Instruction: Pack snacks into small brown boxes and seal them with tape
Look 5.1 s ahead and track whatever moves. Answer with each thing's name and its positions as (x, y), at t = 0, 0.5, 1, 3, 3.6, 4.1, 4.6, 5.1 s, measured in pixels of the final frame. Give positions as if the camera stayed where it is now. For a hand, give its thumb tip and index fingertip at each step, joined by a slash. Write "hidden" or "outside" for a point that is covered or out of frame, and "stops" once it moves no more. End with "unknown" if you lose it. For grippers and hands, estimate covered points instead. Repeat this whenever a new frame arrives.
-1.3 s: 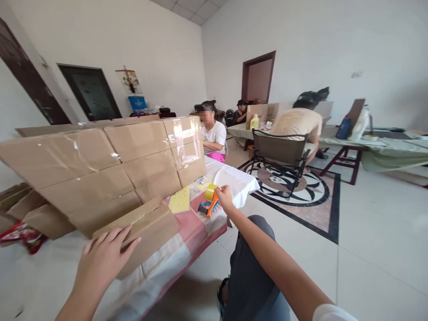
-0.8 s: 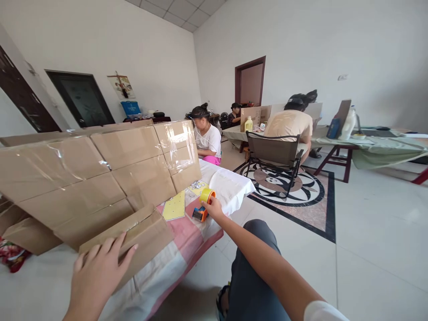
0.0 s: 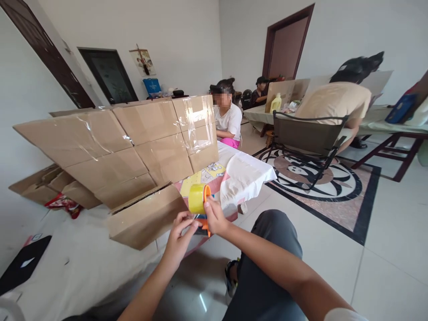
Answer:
small brown cardboard box: (147, 217) (147, 217) (147, 217) (147, 217) (147, 217) (147, 217) (148, 218) (155, 211)
orange tape dispenser with yellow roll: (199, 208) (207, 194) (208, 199) hidden hidden (212, 187) (211, 183) (211, 183)
left hand: (197, 219)/(200, 225) (203, 221)/(203, 228) (209, 225)/(208, 234) (203, 225)/(205, 232) (188, 228)/(193, 221) (168, 222)/(170, 209) (147, 217)/(150, 205) (150, 218)/(139, 196)
right hand: (204, 203)/(202, 213) (213, 186)/(213, 197) (218, 187)/(214, 199) unknown

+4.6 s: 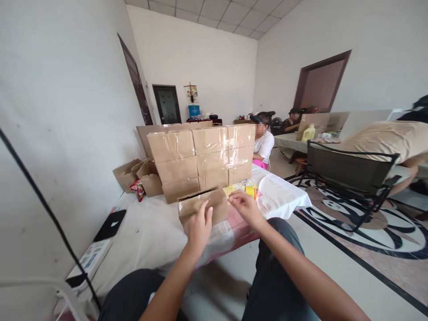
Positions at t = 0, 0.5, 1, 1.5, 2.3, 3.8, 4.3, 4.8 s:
small brown cardboard box: (203, 210) (204, 207) (204, 208) (209, 210) (280, 181) hidden hidden hidden
left hand: (210, 207)/(207, 199) (204, 210)/(200, 192) (203, 212)/(202, 193) (206, 214)/(214, 205) (226, 243)/(232, 229) (166, 228)/(173, 231) (139, 194)/(142, 196) unknown
right hand: (228, 198)/(228, 202) (209, 190)/(211, 194) (214, 197)/(214, 183) (224, 222)/(224, 191) (277, 185)/(293, 178) (135, 192)/(140, 184) (141, 192)/(139, 190) (138, 192)/(134, 192)

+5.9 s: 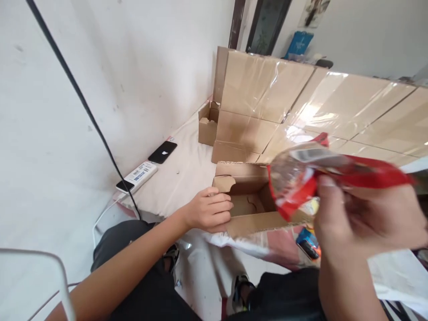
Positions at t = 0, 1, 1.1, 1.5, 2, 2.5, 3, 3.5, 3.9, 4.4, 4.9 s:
orange tape dispenser with yellow roll: (310, 239) (310, 239) (310, 239) (310, 239) (310, 239) (310, 239) (310, 239) (315, 237) (319, 236) (291, 257) hidden
small brown cardboard box with taped flaps: (249, 201) (242, 195) (244, 202) (237, 196) (235, 206) (233, 194) (234, 197) (233, 193) (230, 194) (223, 197) (223, 197)
left hand: (230, 222)/(224, 218) (204, 204)/(218, 195) (207, 207)/(223, 196) (219, 208)/(224, 195) (221, 215)/(234, 214) (217, 191)/(213, 161) (223, 206)/(232, 191) (223, 204)/(241, 200) (238, 215)/(251, 210) (257, 257)/(262, 251) (282, 284)/(277, 263)

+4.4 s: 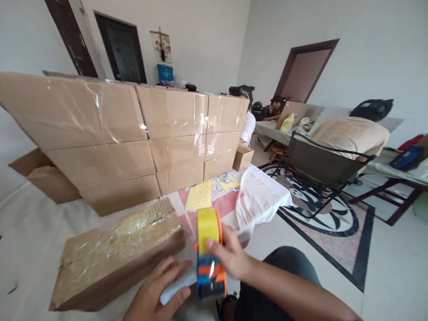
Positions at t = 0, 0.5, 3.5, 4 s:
orange tape dispenser with yellow roll: (210, 250) hidden (241, 219) (241, 219)
small brown cardboard box with taped flaps: (119, 254) (119, 254) hidden (123, 243)
left hand: (186, 285)/(191, 270) (212, 286)/(209, 265) unknown

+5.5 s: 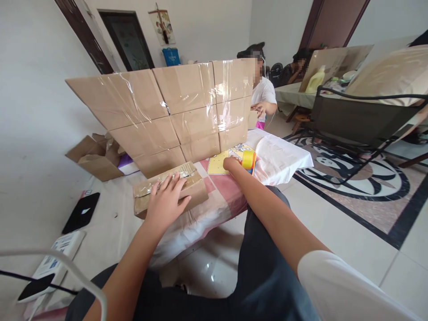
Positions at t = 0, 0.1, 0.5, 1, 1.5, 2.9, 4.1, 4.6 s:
small brown cardboard box with taped flaps: (170, 191) (170, 190) (170, 191) (169, 191) (170, 189) (168, 188) (160, 191) (159, 192)
small white sticker: hidden hidden (223, 147) (204, 169) (194, 185) hidden hidden hidden
left hand: (187, 194)/(186, 183) (187, 194)/(186, 183) (187, 194)/(187, 183) (180, 194)/(180, 183) (174, 192)/(175, 182) stops

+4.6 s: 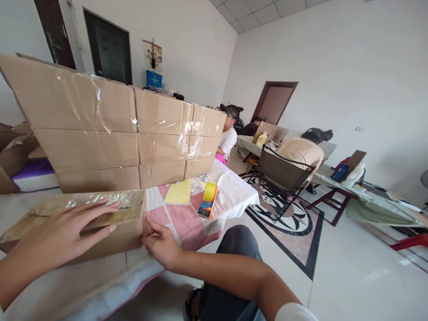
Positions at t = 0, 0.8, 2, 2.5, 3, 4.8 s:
small brown cardboard box with taped flaps: (84, 225) (80, 226) (78, 226) (80, 227) (83, 224) (153, 212)
left hand: (111, 224)/(116, 208) (111, 222)/(116, 207) (111, 223)/(115, 209) (110, 225)/(116, 211) (110, 226)/(115, 211) (90, 211)/(113, 206)
right hand: (142, 243)/(141, 219) (141, 245)/(135, 236) (154, 208)/(153, 199) unknown

